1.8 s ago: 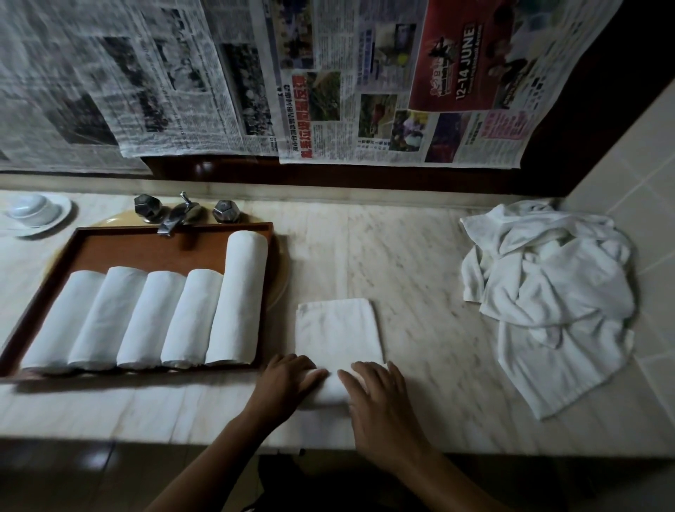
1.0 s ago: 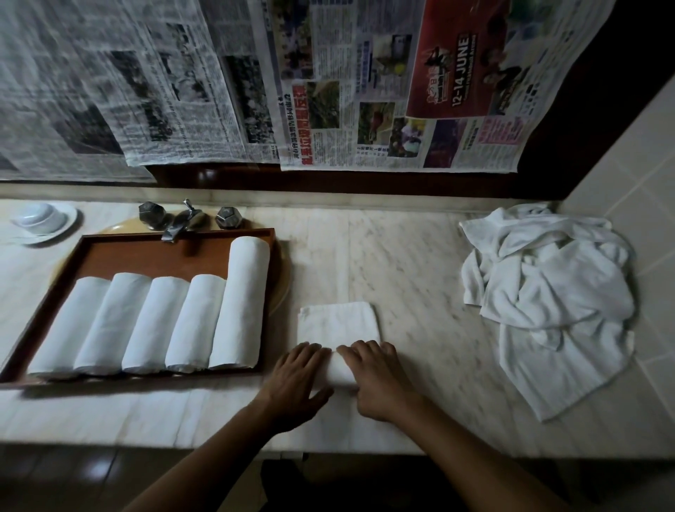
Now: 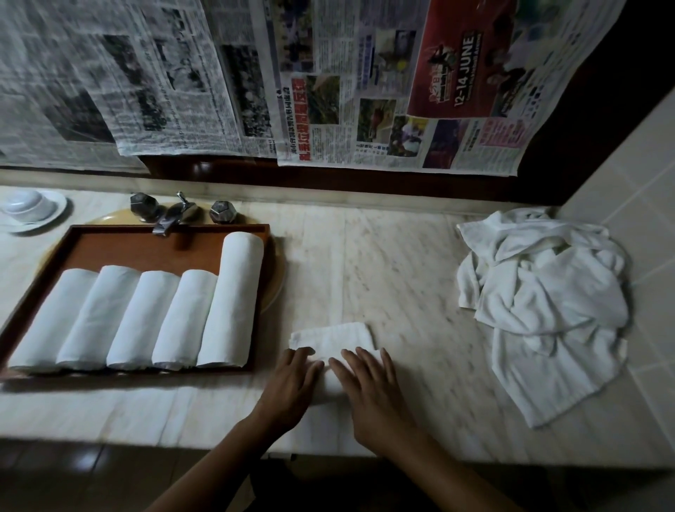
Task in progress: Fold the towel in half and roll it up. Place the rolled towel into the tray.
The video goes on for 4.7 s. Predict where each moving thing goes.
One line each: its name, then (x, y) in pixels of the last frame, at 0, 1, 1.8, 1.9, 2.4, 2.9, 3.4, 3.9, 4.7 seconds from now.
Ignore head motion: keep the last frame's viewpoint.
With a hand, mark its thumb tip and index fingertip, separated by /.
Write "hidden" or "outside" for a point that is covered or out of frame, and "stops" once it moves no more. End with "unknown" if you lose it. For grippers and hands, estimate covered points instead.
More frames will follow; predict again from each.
white hand towel: (331, 365) (320, 363) (297, 378) (281, 374) (102, 407) outside outside (22, 329) (5, 325)
left hand: (317, 363)/(313, 353) (308, 368)/(291, 345) (287, 352)/(275, 351) (265, 352)/(253, 345) (24, 417)/(48, 382) outside outside outside outside
right hand: (364, 415)/(335, 362) (353, 384)/(328, 329) (313, 411)/(309, 348) (288, 412)/(292, 344) (131, 403)/(160, 374) outside outside outside/(46, 283) (3, 281)/(17, 271)

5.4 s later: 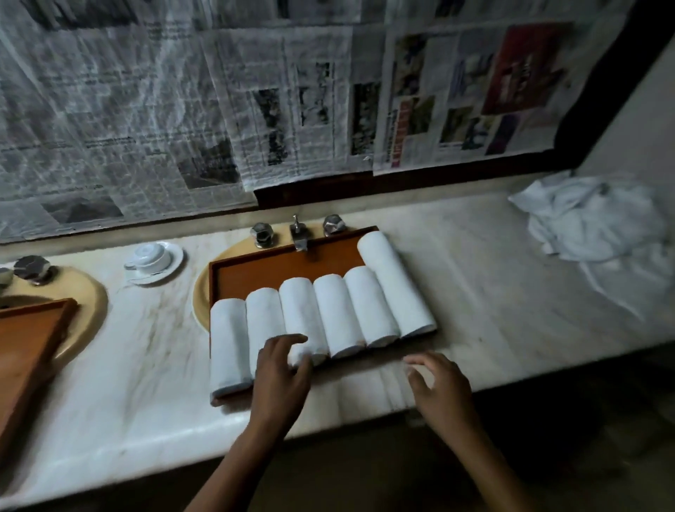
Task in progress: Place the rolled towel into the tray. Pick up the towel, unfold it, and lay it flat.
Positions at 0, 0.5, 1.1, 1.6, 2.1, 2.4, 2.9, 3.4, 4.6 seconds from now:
white hand towel: (599, 224) (599, 224) (599, 224) (599, 224) (599, 224) (629, 207) (565, 222) (483, 306) (611, 322)
left hand: (309, 353)/(309, 338) (461, 321)/(471, 316) (579, 266)/(591, 264) (595, 215)/(603, 211) (611, 208)/(615, 199) (657, 205)/(648, 198) (589, 170)/(587, 184) unknown
right hand: (410, 371)/(403, 363) (591, 382)/(587, 372) outside (670, 251)/(671, 243) (659, 212)/(674, 202) outside (628, 226)/(626, 200) (580, 286)/(552, 265) outside

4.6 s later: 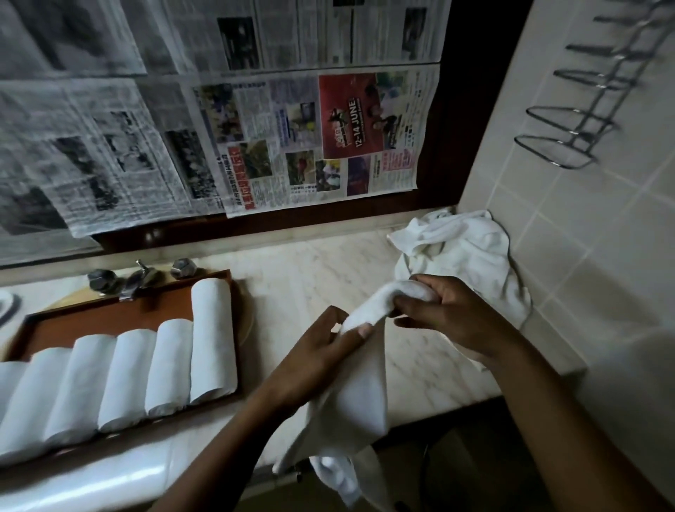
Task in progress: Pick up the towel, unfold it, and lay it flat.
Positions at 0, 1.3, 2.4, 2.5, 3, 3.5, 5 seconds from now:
white hand towel: (356, 385) (334, 385) (348, 419) (354, 440) (360, 423) (346, 351) (340, 350)
left hand: (368, 320)/(354, 333) (291, 295)/(297, 314) (273, 382)/(278, 400) (277, 410)/(275, 434) (276, 364)/(277, 372) (272, 257)/(270, 264) (316, 275)/(308, 258)
right hand: (393, 303)/(390, 304) (359, 345)/(369, 340) (422, 372)/(420, 377) (417, 400)/(423, 403) (414, 341)/(418, 351) (379, 248)/(388, 255) (332, 274)/(331, 259)

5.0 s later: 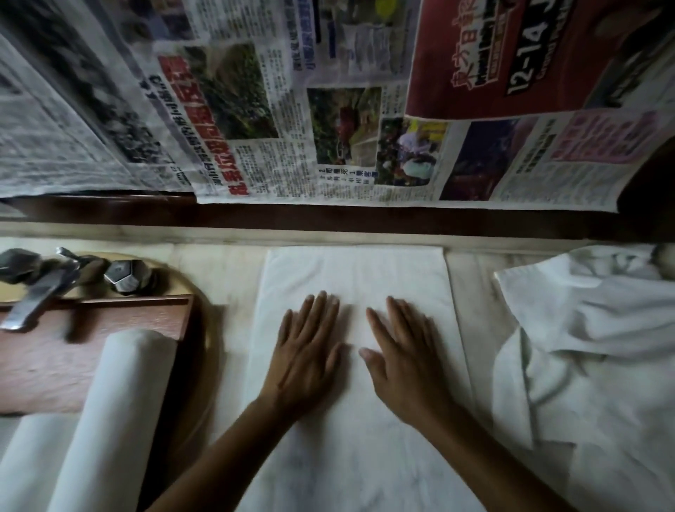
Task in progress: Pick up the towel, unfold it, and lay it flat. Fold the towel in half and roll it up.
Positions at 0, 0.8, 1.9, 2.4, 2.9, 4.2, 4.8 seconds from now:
white hand towel: (353, 391) (353, 391) (353, 391) (353, 391) (353, 391) (348, 500) (324, 458)
left hand: (338, 342)/(332, 300) (301, 434)/(290, 380) outside outside outside (457, 468)/(462, 500) (263, 468)/(270, 495)
right hand: (368, 346)/(375, 309) (430, 420)/(447, 373) outside outside (440, 490)/(435, 467) (466, 278)/(452, 270) (292, 280)/(304, 282)

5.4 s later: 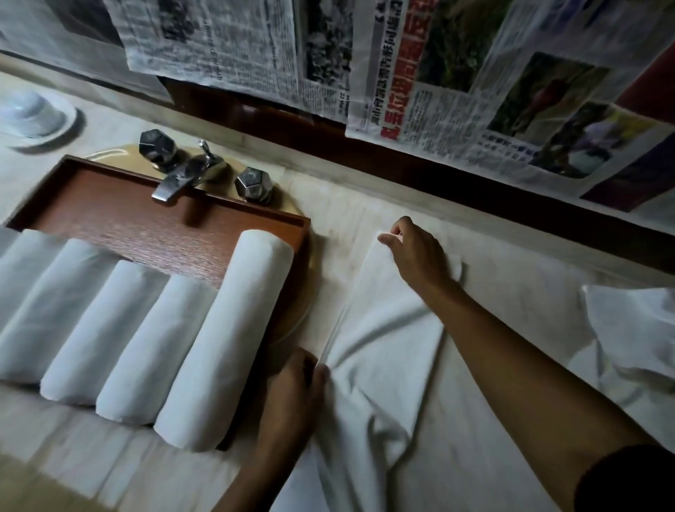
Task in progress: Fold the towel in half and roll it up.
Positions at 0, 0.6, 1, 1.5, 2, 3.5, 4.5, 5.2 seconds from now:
white hand towel: (374, 375) (368, 384) (374, 388) (371, 382) (372, 378) (364, 385) stops
left hand: (324, 364)/(314, 376) (332, 369)/(317, 374) (338, 371)/(321, 373) (335, 376)/(328, 384) (326, 372)/(314, 381) (312, 453)/(305, 477) outside outside
right hand: (383, 235)/(399, 241) (444, 255)/(457, 260) (381, 287)/(383, 259) (389, 280)/(388, 250) (372, 300)/(372, 264) (370, 349)/(361, 313) (335, 424)/(322, 385) (336, 425)/(321, 387)

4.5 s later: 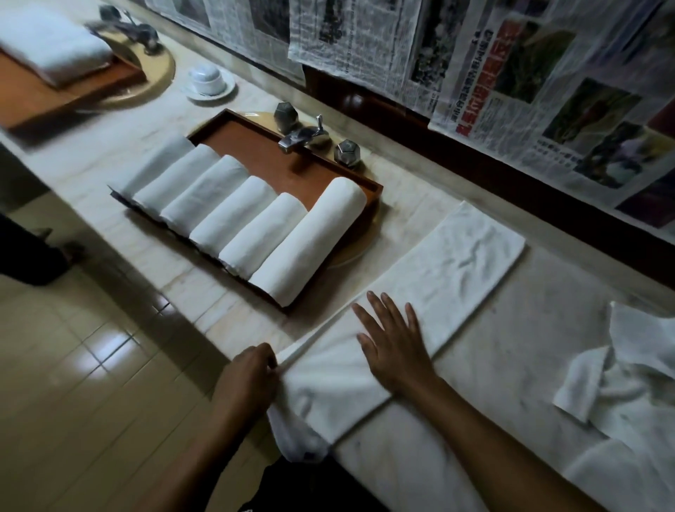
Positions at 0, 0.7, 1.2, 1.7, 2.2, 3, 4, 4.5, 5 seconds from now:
left hand: (270, 369)/(272, 367) (269, 374)/(258, 381) (268, 382)/(251, 379) (219, 410)/(215, 416) (262, 379)/(270, 370) (374, 323)/(384, 293) (432, 238)/(441, 213) (393, 328)/(406, 300) (424, 282)/(432, 254)
right hand: (362, 335)/(360, 305) (363, 335)/(359, 305) (320, 376)/(315, 340) (323, 373)/(318, 339) (343, 351)/(354, 323) (429, 358)/(451, 339) (470, 274)/(493, 257) (418, 330)/(441, 309) (449, 293)/(470, 273)

